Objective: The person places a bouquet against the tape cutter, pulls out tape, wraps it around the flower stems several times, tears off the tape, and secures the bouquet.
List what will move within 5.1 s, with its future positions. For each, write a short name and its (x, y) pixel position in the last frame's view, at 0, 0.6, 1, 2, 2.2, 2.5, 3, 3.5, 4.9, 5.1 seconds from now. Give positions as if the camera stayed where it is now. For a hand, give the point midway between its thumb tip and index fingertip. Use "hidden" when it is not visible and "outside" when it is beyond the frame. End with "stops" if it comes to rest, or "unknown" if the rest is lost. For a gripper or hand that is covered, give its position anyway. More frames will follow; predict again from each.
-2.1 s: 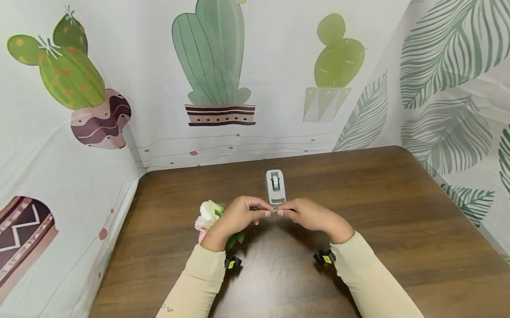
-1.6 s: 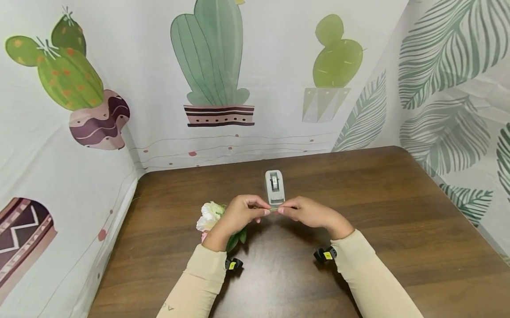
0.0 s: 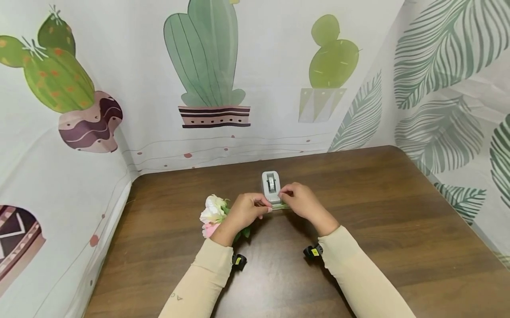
right hand: (273, 194) (270, 196) (270, 196) (270, 193) (271, 193) (272, 192) (270, 193) (271, 195) (271, 207) (271, 208)

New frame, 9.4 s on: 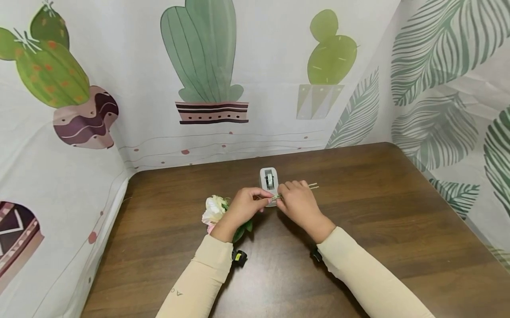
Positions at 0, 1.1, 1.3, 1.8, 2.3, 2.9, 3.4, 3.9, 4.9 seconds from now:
bouquet of white and pink flowers: (218, 214) (216, 208) (216, 208) (217, 207) (216, 207) (216, 205) (217, 203) (218, 201) (219, 197)

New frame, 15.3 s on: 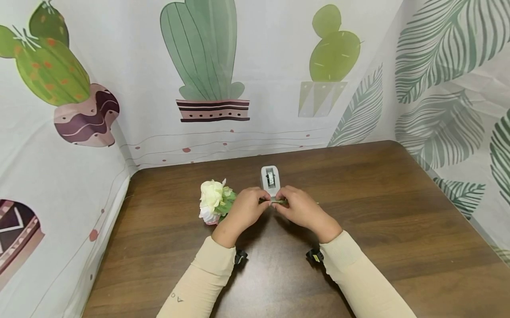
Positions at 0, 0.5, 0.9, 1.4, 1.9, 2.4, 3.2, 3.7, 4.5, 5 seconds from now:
left hand: (266, 202) (265, 202) (264, 203) (266, 204) (267, 202) (269, 204) (268, 204) (267, 206) (265, 211) (264, 212)

